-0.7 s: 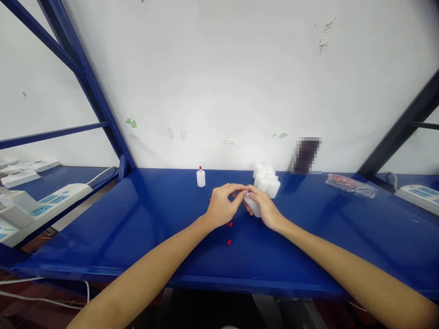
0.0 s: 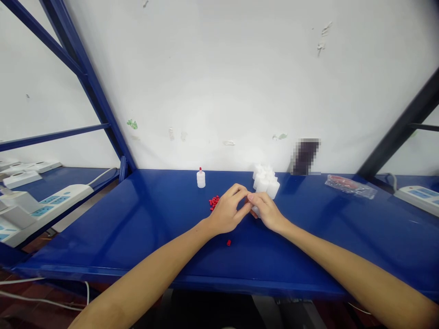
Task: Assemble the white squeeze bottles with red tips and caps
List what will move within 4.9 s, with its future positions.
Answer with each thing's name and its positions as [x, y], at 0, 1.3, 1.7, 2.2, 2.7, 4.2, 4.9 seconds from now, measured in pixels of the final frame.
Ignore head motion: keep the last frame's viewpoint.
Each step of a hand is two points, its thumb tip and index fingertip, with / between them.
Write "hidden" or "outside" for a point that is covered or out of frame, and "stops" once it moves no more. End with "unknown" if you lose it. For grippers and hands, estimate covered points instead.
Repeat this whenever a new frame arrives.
left hand: [252, 203]/[253, 203] [201, 166]/[202, 166] [196, 165]/[197, 165] [213, 182]/[216, 181] [215, 194]/[222, 198] [241, 206]/[248, 206] [241, 208]/[246, 207]
right hand: [247, 194]/[254, 213] [241, 197]/[247, 214] [241, 197]/[248, 213] [241, 197]/[247, 213] [241, 198]/[247, 214] [241, 203]/[246, 214] [243, 202]/[249, 213]

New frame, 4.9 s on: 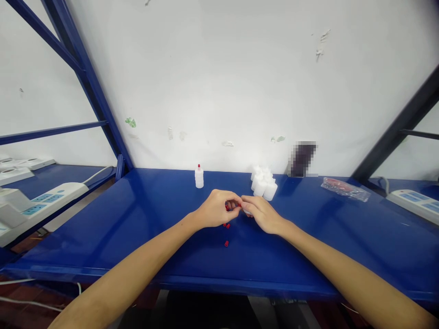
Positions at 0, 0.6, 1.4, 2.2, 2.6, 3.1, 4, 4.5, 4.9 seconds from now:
left hand: [239, 209]/[244, 208] [244, 207]/[246, 207] [211, 192]/[215, 192] [221, 200]/[220, 200] [221, 201]/[220, 202] [221, 202]/[220, 202] [216, 219]/[215, 213] [223, 211]/[222, 209] [241, 204]/[241, 200]
right hand: [241, 202]/[247, 214] [241, 200]/[243, 214] [240, 197]/[247, 214] [241, 209]/[239, 206] [236, 207]/[232, 203] [239, 212]/[242, 217] [239, 209]/[240, 213] [240, 200]/[237, 200] [244, 200]/[245, 212]

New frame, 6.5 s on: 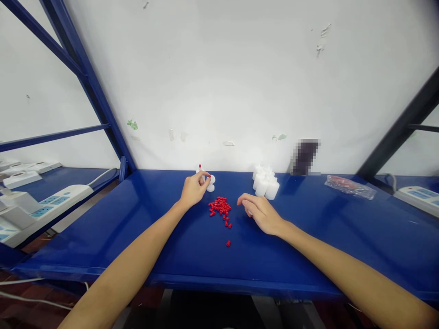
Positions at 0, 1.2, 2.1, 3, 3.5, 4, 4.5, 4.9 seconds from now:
stack of white nozzle caps: hidden hidden [251, 206] [222, 181] [209, 169] [211, 180] stops
small red tip: hidden hidden [244, 202] [216, 177] [204, 167] [209, 174] stops
left hand: [209, 178]/[210, 178] [208, 205]/[210, 203] [245, 203]/[251, 202] [245, 208]/[251, 209] [208, 171]/[208, 171] [211, 176]/[211, 175] [216, 191]/[215, 194] [211, 205]/[211, 203]
right hand: [243, 200]/[239, 209] [241, 199]/[242, 212] [249, 199]/[249, 210] [243, 202]/[247, 211] [238, 201]/[236, 203] [239, 202]/[238, 208] [242, 205]/[239, 216] [258, 190]/[254, 189]

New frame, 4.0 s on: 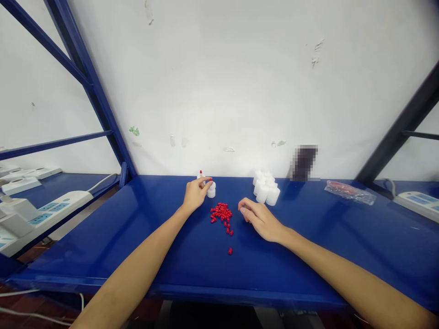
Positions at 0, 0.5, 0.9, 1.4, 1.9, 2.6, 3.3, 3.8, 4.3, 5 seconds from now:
stack of white nozzle caps: [273, 196] [273, 196] [273, 196] [273, 196] [272, 195] [273, 197] [255, 207] [252, 214] [252, 217] [251, 218]
white nozzle cap: hidden hidden hidden hidden [275, 186] [275, 189] [257, 198] [254, 204] [252, 207] [250, 208]
small red tip: hidden hidden hidden hidden hidden hidden hidden [233, 196] [247, 201] [246, 202]
left hand: [212, 182]/[212, 181] [217, 197]/[216, 200] [212, 211]/[212, 209] [213, 214]/[212, 212] [214, 213]/[212, 211] [214, 213]/[212, 211] [212, 208]/[213, 207] [233, 199]/[234, 196] [249, 203]/[248, 199] [247, 205]/[248, 203]
right hand: [240, 208]/[240, 214] [243, 211]/[241, 223] [259, 196]/[255, 195] [283, 179]/[283, 176] [277, 183]/[276, 180] [278, 186]/[276, 187] [258, 199]/[253, 196] [255, 206]/[248, 204] [250, 208]/[244, 210] [243, 209]/[240, 215]

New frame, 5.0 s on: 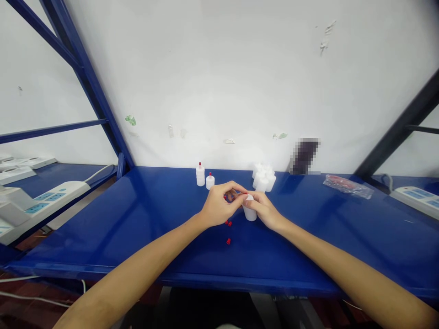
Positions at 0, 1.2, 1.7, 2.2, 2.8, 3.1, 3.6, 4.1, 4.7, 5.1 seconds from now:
white nozzle cap: [249, 200] [252, 204] [198, 166] [211, 173] stops
small red tip: [246, 194] hidden [198, 160] [211, 167] [210, 169] stops
small red tip: [228, 241] [228, 241] [228, 241] [228, 241] [228, 241] [228, 241] [228, 241] [235, 221] [242, 197] hidden
left hand: [247, 197]/[247, 195] [254, 205]/[258, 204] [203, 162]/[203, 162] [212, 170]/[213, 167] [210, 174]/[211, 168] [216, 207]/[208, 205] [218, 218]/[209, 214] [232, 246]/[229, 242] [245, 199]/[236, 198] [248, 204]/[241, 204]
right hand: [242, 201]/[239, 206] [247, 193]/[250, 216] [238, 200]/[239, 206] [235, 204]/[235, 199] [238, 203]/[242, 210] [237, 206]/[241, 204] [242, 197]/[242, 201] [241, 198]/[237, 193] [244, 196]/[244, 211] [243, 197]/[249, 215]

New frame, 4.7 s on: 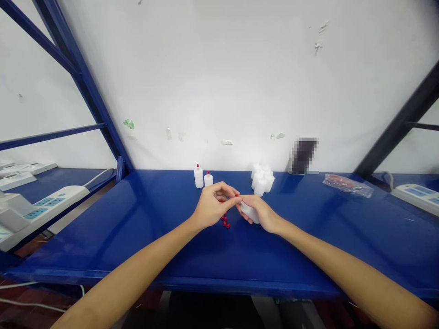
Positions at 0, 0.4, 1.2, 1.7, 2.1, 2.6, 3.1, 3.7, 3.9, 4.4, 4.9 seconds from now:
stack of white nozzle caps: [250, 212] [248, 212] [248, 214] [246, 213] [246, 214] [246, 215] [245, 215] [245, 216] [245, 216] [244, 215] [248, 202]
white nozzle cap: [244, 206] [244, 209] [222, 184] [211, 171] [209, 172] [212, 173] [211, 175] [208, 173] [206, 172] stops
small red tip: [239, 198] hidden hidden [206, 167] [207, 166] [209, 168] [211, 169] [208, 167] [206, 165] stops
left hand: [242, 201]/[234, 200] [245, 206]/[239, 206] [246, 208]/[247, 207] [209, 169]/[209, 168] [206, 170]/[210, 167] [208, 170]/[212, 167] [208, 170]/[214, 165] [210, 180]/[207, 172] [207, 178]/[205, 170] [206, 177]/[204, 168] [213, 183]/[216, 183]
right hand: [241, 197]/[242, 213] [240, 198]/[247, 216] [240, 202]/[242, 215] [240, 202]/[232, 207] [239, 204]/[230, 208] [238, 205]/[231, 210] [238, 205]/[231, 211] [237, 206]/[230, 211] [237, 206]/[230, 211] [237, 206]/[230, 211] [238, 199]/[238, 205]

